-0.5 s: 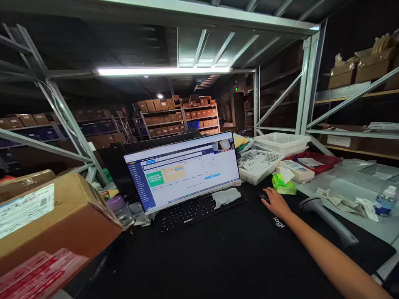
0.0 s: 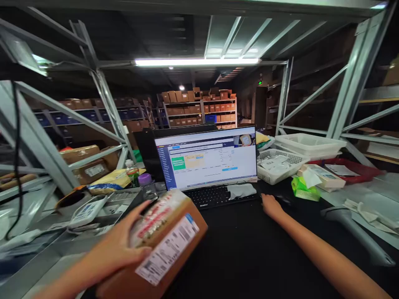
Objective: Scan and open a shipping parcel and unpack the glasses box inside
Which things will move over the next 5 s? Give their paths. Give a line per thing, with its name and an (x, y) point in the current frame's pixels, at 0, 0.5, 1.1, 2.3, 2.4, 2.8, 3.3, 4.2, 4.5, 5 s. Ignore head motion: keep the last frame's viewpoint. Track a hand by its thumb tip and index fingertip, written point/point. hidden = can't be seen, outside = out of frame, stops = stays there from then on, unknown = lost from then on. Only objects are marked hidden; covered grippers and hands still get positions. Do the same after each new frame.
brown cardboard parcel: (159, 248) (191, 279) (186, 267) (182, 281) (181, 282) (179, 276) (187, 278) (180, 283) (165, 288) (162, 293)
black utility knife: hidden hidden (236, 276) (150, 245) (149, 248) (194, 255) (237, 225) (207, 226) (191, 247) (210, 216)
left hand: (148, 236)/(149, 203) outside/(184, 241) outside/(184, 253) (165, 291)/(165, 295) (162, 290)/outside (170, 290)/(160, 267) outside/(174, 273) unknown

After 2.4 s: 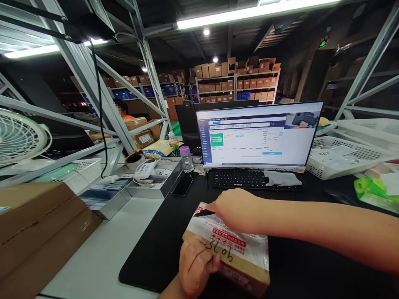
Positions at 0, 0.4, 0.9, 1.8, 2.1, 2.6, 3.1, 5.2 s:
brown cardboard parcel: (231, 248) (229, 243) (231, 245) (224, 246) (214, 247) (207, 247) (230, 225) (222, 223)
black utility knife: (206, 213) (248, 231) (302, 217) (251, 208) (238, 224) (266, 199) (286, 175) (263, 196)
left hand: (214, 249)/(213, 257) (221, 252)/(211, 230) (229, 263)/(219, 237) unknown
right hand: (224, 215)/(213, 215) (274, 235)/(261, 238) (311, 223)/(290, 217) (248, 221)/(242, 206) (241, 247)/(235, 221) (264, 210)/(255, 196) (292, 177)/(278, 184) (253, 197)/(251, 195)

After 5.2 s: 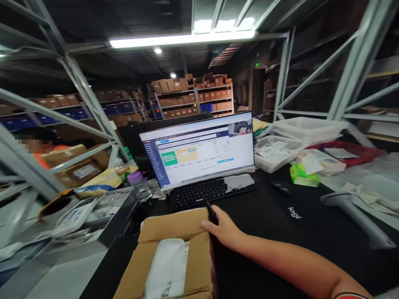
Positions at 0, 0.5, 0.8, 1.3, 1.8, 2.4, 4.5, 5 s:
brown cardboard parcel: (170, 262) (169, 271) (169, 277) (169, 287) (171, 279) (172, 281) hidden hidden
black utility knife: (211, 213) (235, 202) (246, 197) (261, 191) stops
translucent white plastic bag with insert: (167, 267) (167, 267) (167, 267) (167, 267) (167, 267) (167, 267) outside outside
right hand: (204, 216)/(205, 213) (264, 179)/(265, 177) (257, 183)/(259, 181) outside/(182, 297) (221, 279)/(221, 271) (203, 254)/(198, 243) unknown

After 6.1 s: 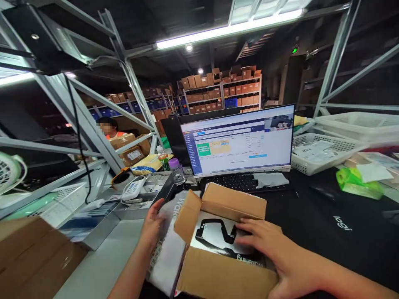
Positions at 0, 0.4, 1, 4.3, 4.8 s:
brown cardboard parcel: (228, 245) (228, 236) (212, 226) hidden (107, 231)
silver box sleeve with glasses print: (223, 238) (223, 238) hidden (247, 223) (241, 225)
left hand: (169, 211)/(165, 199) (179, 258)/(185, 219) (191, 256)/(188, 214) unknown
right hand: outside/(239, 244) (270, 291)/(247, 266) outside/(241, 232) (269, 245)/(245, 202) (258, 247)/(256, 199)

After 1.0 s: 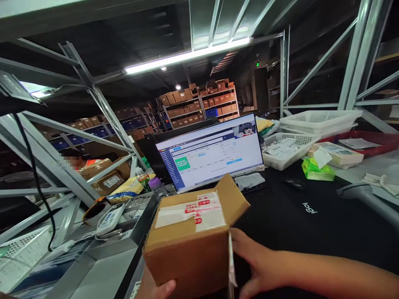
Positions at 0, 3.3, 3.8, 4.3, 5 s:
brown cardboard parcel: (190, 241) hidden (70, 275) stops
silver box sleeve with glasses print: hidden (228, 229) (221, 233) (228, 252) (229, 249)
silver inner box tray: hidden hidden (217, 232) (249, 237) (253, 235)
right hand: outside/(217, 239) (246, 245)/(220, 209) (235, 250)/(225, 204) (263, 280)/(241, 205) (248, 228)/(258, 240)

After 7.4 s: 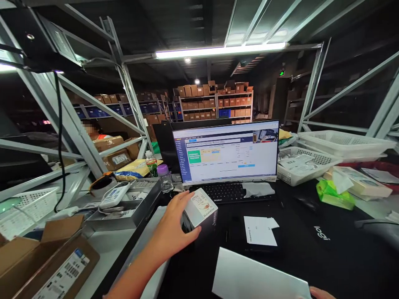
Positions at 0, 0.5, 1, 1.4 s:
silver box sleeve with glasses print: (199, 212) (193, 216) (192, 210) (185, 211)
silver inner box tray: hidden (258, 286) (244, 279) (244, 279)
left hand: (195, 222)/(194, 195) (195, 218)/(189, 211) (198, 216)/(181, 202) (193, 221)/(175, 206)

